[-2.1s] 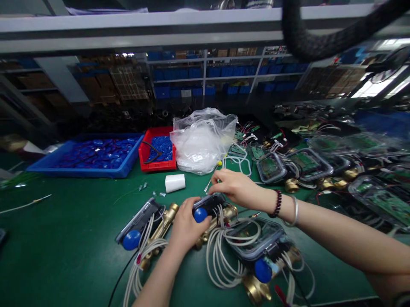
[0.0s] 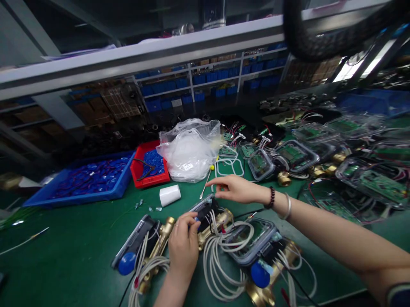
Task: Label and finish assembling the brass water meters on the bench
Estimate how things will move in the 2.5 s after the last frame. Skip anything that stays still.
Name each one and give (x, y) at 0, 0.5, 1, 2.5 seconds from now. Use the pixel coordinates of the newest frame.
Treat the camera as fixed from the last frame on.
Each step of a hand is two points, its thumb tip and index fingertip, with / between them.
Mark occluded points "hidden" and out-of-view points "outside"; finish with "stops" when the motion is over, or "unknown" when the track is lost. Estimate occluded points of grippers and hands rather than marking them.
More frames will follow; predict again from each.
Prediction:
left hand: (194, 221)/(197, 225) (211, 225)/(209, 234) (202, 222)/(207, 222) (204, 218)/(208, 227)
right hand: (215, 197)/(204, 189) (221, 208)/(208, 205) (222, 198)/(213, 199) (217, 221)/(207, 212)

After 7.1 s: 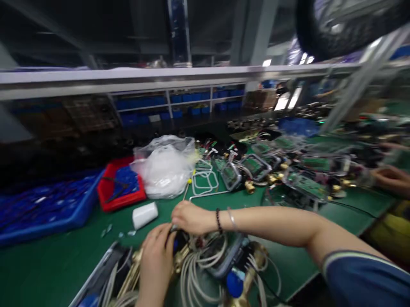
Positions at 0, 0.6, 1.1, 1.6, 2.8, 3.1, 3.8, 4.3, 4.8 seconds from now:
brass water meter with blue cap and coiled grey cable: (112, 281) (112, 281) (112, 281) (112, 281) (109, 288) (106, 283) (99, 280) (98, 285) (98, 285)
small clear-blue seal with thin wire: hidden hidden hidden hidden (106, 248) (112, 244) (119, 241) (117, 246) (112, 238)
left hand: (169, 237)/(169, 228) (77, 280)/(88, 266) (118, 245)/(113, 249) (97, 240)/(102, 241) (101, 293)/(99, 275) (104, 284)/(108, 264) (102, 283)/(104, 262) (109, 263)/(112, 269) (99, 261)/(101, 271)

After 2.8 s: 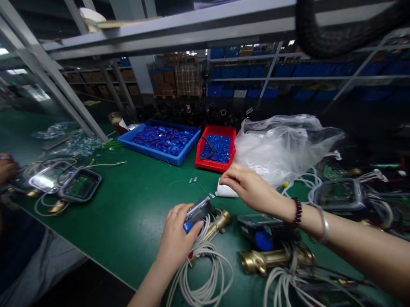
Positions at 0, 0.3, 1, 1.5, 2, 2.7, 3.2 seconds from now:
brass water meter with blue cap and coiled grey cable: (202, 223) (203, 220) (203, 216) (214, 225) stops
small clear-blue seal with thin wire: (211, 196) (210, 194) (212, 194) (214, 198) (225, 194) (220, 201) (217, 205)
left hand: (194, 220)/(193, 207) (198, 217)/(201, 204) (196, 215)/(200, 201) (208, 208)/(209, 213) (213, 205)/(208, 212) (213, 205)/(207, 213) (214, 205)/(211, 212)
right hand: (221, 179)/(220, 186) (213, 170)/(213, 175) (211, 179)/(211, 183) (216, 188)/(214, 188) (223, 201)/(217, 196) (218, 207)/(216, 201) (216, 214)/(214, 203)

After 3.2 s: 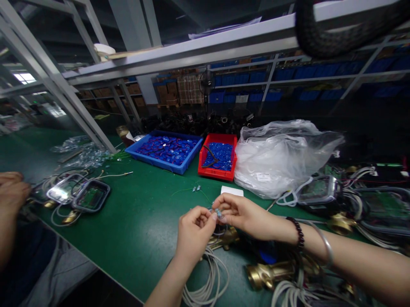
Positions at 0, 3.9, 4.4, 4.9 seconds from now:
left hand: (215, 214)/(213, 221) (215, 224)/(213, 223) (201, 218)/(207, 212) (175, 227)/(177, 224)

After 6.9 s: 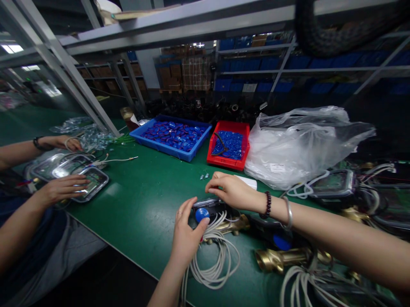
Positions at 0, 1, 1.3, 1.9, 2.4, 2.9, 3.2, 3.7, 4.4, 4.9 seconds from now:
small clear-blue seal with thin wire: hidden hidden hidden (235, 207) (233, 208) (231, 210) (229, 210) (225, 213) (225, 209) (228, 201)
left hand: (202, 217)/(196, 199) (208, 210)/(202, 199) (200, 209)/(201, 215) (211, 210)/(213, 212) (222, 214)/(224, 217) (214, 212)/(217, 210) (221, 212)/(225, 203) (216, 214)/(220, 209) (214, 215)/(214, 202) (219, 212)/(221, 216)
right hand: (210, 190)/(206, 193) (208, 201)/(206, 202) (214, 191)/(211, 190) (230, 213)/(225, 209) (232, 218)/(224, 208) (232, 223)/(223, 207) (232, 216)/(226, 209) (225, 215)/(233, 219) (227, 212)/(233, 215) (232, 206)/(236, 211)

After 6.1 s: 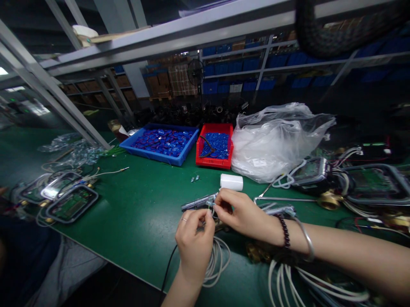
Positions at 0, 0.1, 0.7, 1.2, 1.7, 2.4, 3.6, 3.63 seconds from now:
small clear-blue seal with thin wire: (210, 205) (210, 204) (206, 213) (197, 204) (195, 195) (196, 198) stops
left hand: (205, 212)/(209, 215) (204, 212)/(207, 209) (203, 211)/(204, 210) (197, 206)/(205, 204) (192, 196)/(199, 196) (191, 198)/(199, 197) stops
right hand: (216, 205)/(219, 212) (216, 206)/(218, 213) (207, 214)/(209, 219) (202, 210)/(202, 211) (197, 196)/(200, 199) (194, 198)/(194, 197) (194, 197)/(196, 203) (193, 199)/(195, 201)

